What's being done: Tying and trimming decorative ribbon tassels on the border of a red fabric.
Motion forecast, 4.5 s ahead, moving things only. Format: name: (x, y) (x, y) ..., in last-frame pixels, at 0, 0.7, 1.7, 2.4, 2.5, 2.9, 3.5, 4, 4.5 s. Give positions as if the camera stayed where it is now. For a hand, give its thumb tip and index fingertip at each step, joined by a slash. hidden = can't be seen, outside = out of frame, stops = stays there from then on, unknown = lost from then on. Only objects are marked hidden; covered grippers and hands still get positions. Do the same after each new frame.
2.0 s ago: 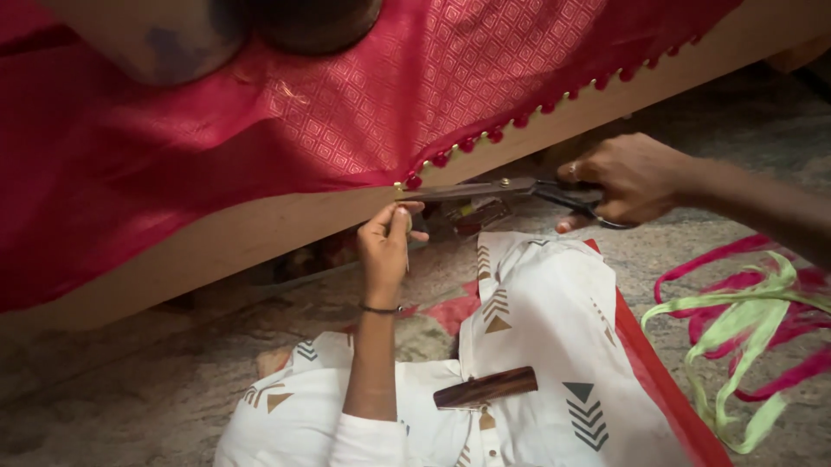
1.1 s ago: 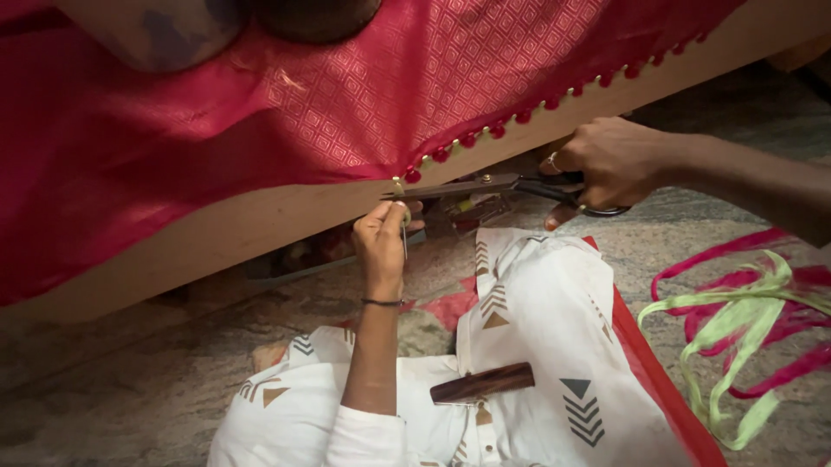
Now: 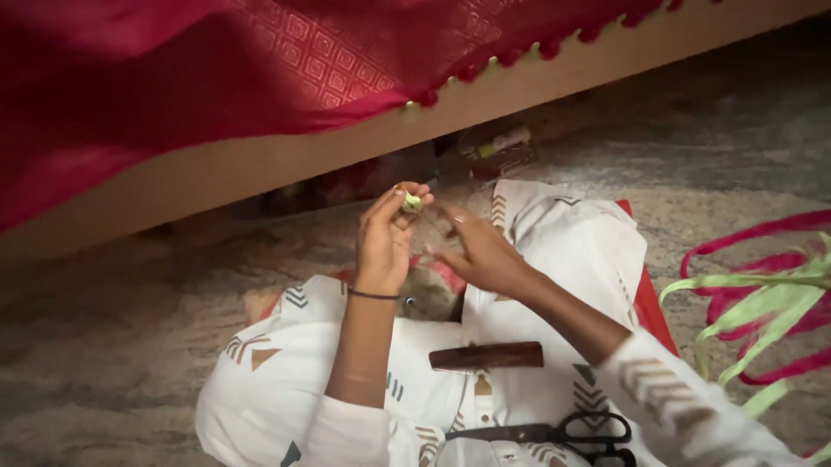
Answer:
green thread tuft on a needle: (412, 202) (443, 332) (408, 369) stops
left hand: (398, 195)/(412, 188) (366, 181)/(357, 183) (396, 137)/(396, 135) (392, 141)/(401, 127) (382, 137)/(408, 113) (365, 121)/(414, 103) (389, 149)/(402, 138) (383, 283)/(389, 275) (424, 306)/(430, 299)
right hand: (433, 254)/(438, 215) (455, 362)/(453, 368) (456, 111)/(450, 108) (505, 119)/(511, 121) (589, 63)/(564, 83) (758, 20)/(738, 10) (775, 118)/(763, 108) (684, 345)/(688, 341) (674, 281)/(682, 284)

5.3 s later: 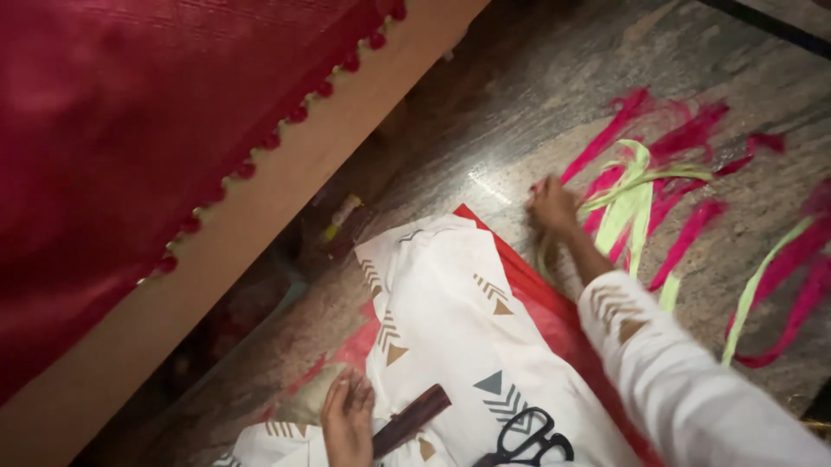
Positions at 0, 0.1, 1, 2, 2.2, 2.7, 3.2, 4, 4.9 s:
brown comb: (409, 420) (409, 420) (409, 420) (409, 420) (409, 420) (353, 377) (383, 326) (346, 367) (346, 367)
pink silk thread bundle: (584, 158) (596, 146) (298, 356) outside outside outside outside outside outside
sewing needle with thread loop: hidden hidden hidden hidden hidden hidden hidden (344, 396) (320, 371)
left hand: (343, 384)/(350, 372) (346, 376)/(352, 362) (284, 291)/(305, 292) (286, 420)/(273, 421) (296, 431)/(277, 425) (275, 436)/(267, 432) (290, 414)/(291, 403) (290, 417)/(297, 412) (291, 408)/(294, 403)
right hand: (536, 191)/(539, 189) (549, 145)/(553, 149) (428, 224)/(409, 213) (299, 415)/(295, 409) (298, 415)/(305, 418) (378, 403)/(339, 373) (393, 329)/(378, 315) (354, 395)/(348, 391) (307, 383)/(305, 384)

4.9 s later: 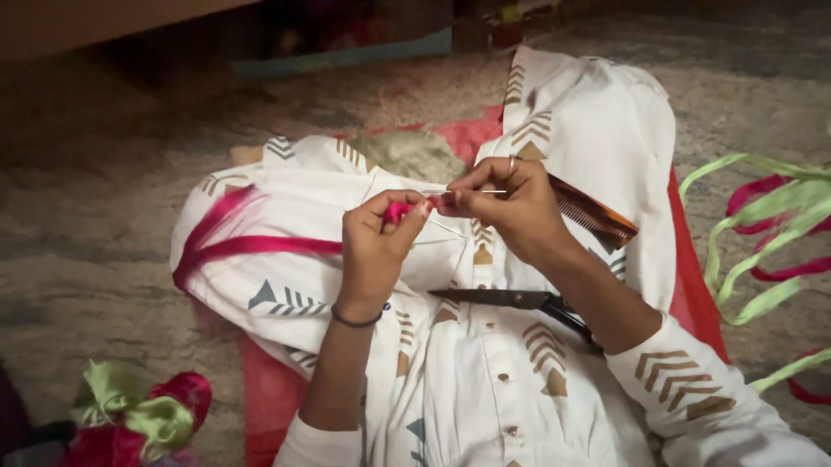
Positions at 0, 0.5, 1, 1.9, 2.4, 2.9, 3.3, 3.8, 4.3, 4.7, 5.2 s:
pink silk thread bundle: (292, 245) (287, 241) (280, 241) (273, 259) (278, 263) (280, 268) (287, 269) (289, 266) (293, 272) (295, 273) (288, 279)
sewing needle with thread loop: (478, 192) (461, 196) (429, 183) (425, 191) (427, 192) (440, 208) (448, 220) hidden hidden hidden hidden
left hand: (424, 207)/(426, 204) (422, 206)/(424, 202) (407, 189)/(411, 187) (399, 189)/(406, 189) (408, 194)/(416, 194) (401, 197)/(397, 212) (393, 186)/(419, 186) (388, 190)/(408, 169) (405, 216)/(423, 188) (408, 229)/(421, 195) (394, 217)/(415, 188)
right hand: (458, 195)/(454, 194) (456, 195)/(455, 197) (446, 185)/(448, 191) (440, 197)/(441, 199) (432, 196)/(424, 174) (439, 203)/(435, 197) (454, 193)/(446, 182) (465, 226)/(449, 224) (437, 228)/(431, 230) (437, 229)/(427, 236) (481, 198)/(464, 193)

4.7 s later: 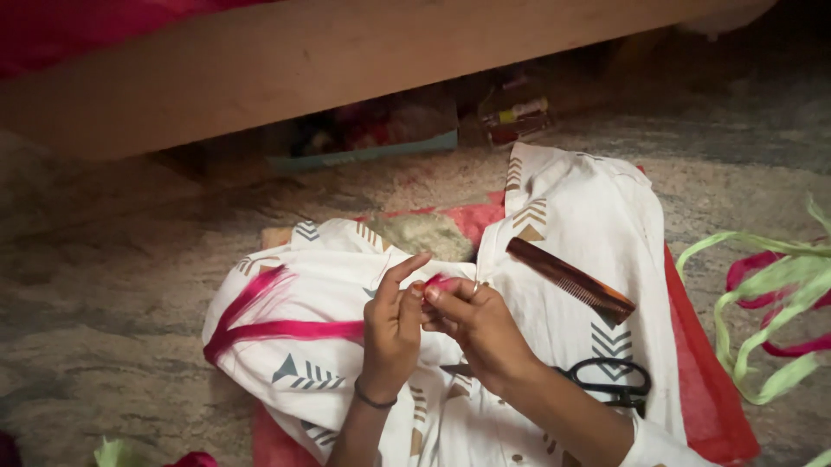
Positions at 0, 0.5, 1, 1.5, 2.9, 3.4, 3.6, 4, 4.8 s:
sewing needle with thread loop: hidden hidden hidden hidden (475, 280) (468, 275) (459, 278) (438, 280) (453, 287)
left hand: (414, 289)/(425, 260) (401, 280)/(420, 254) (453, 319)/(442, 295) (456, 341)/(460, 328) (430, 285)/(435, 285) (421, 274)/(428, 275) (413, 271)/(420, 269) (409, 269)/(414, 273) (424, 267)/(431, 275)
right hand: (440, 290)/(431, 296) (480, 262)/(465, 257) (453, 332)/(453, 342) (467, 330)/(462, 333) (470, 282)/(472, 281) (461, 277)/(463, 277) (454, 280)/(454, 278) (450, 291)/(449, 287) (445, 278)/(449, 272)

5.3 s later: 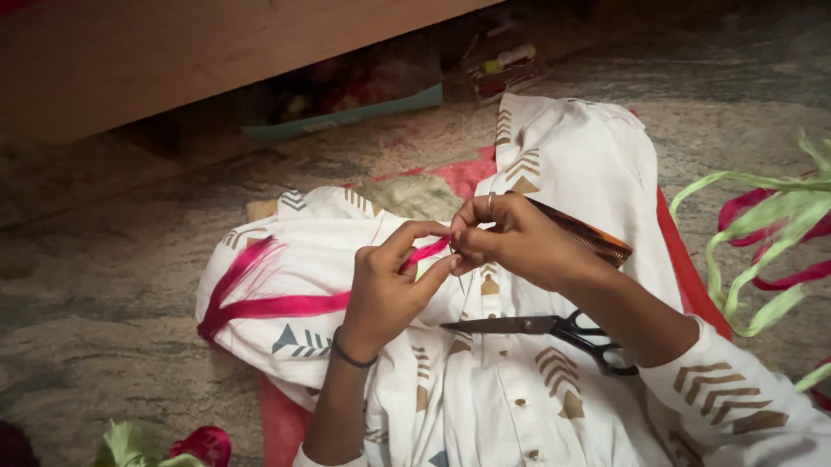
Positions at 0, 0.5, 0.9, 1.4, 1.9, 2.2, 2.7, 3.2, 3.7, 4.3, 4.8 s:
brown comb: (571, 230) (571, 230) (571, 230) (571, 230) (571, 230) (571, 230) (571, 230) (571, 230) (571, 230) (538, 273) (690, 178)
pink silk thread bundle: (305, 305) (304, 305) (302, 305) (303, 308) (308, 315) (330, 305) (385, 183) (493, 114) (534, 166) (629, 165) (622, 226)
sewing needle with thread loop: (454, 253) (450, 270) (449, 262) (447, 252) (446, 243) (449, 263) (522, 139) outside (530, 119) hidden hidden
left hand: (450, 259)/(445, 228) (435, 242)/(440, 240) (442, 243)/(432, 226) (471, 285)/(441, 257) (431, 237)/(436, 233) (439, 200)/(450, 195) (130, 291)/(130, 275) (424, 246)/(419, 236) (493, 181)/(475, 115) outside (536, 273)/(545, 274)
right hand: (459, 234)/(455, 236) (456, 247)/(444, 231) (454, 234)/(447, 234) (462, 243)/(455, 245) (459, 247)/(456, 266) (449, 265)/(457, 286) (530, 147)/(535, 149) outside (554, 91)/(564, 68) (569, 308)/(571, 278) (716, 233)/(701, 233)

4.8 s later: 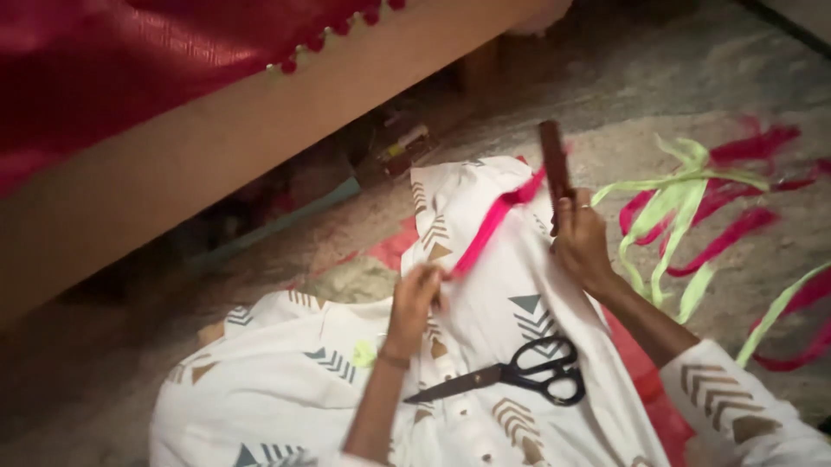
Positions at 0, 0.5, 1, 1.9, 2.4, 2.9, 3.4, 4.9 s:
brown comb: (557, 175) (445, 270) (507, 196) (538, 212) (524, 178) (524, 214) (529, 211) (533, 214)
pink silk thread bundle: (491, 223) (457, 233) (467, 254) (451, 265) stops
left hand: (436, 285)/(447, 285) (436, 312)/(445, 311) (414, 312)/(423, 302) (386, 335)/(385, 326) (393, 336)/(393, 323) (409, 334)/(409, 317) (415, 336)/(411, 320) (403, 363)/(404, 349)
right hand: (567, 208)/(562, 212) (519, 199)/(522, 193) (512, 209)/(507, 195) (501, 216)/(508, 210) (494, 222)/(497, 221) (499, 211)/(496, 200) (505, 213)/(503, 198) (509, 218)/(510, 209)

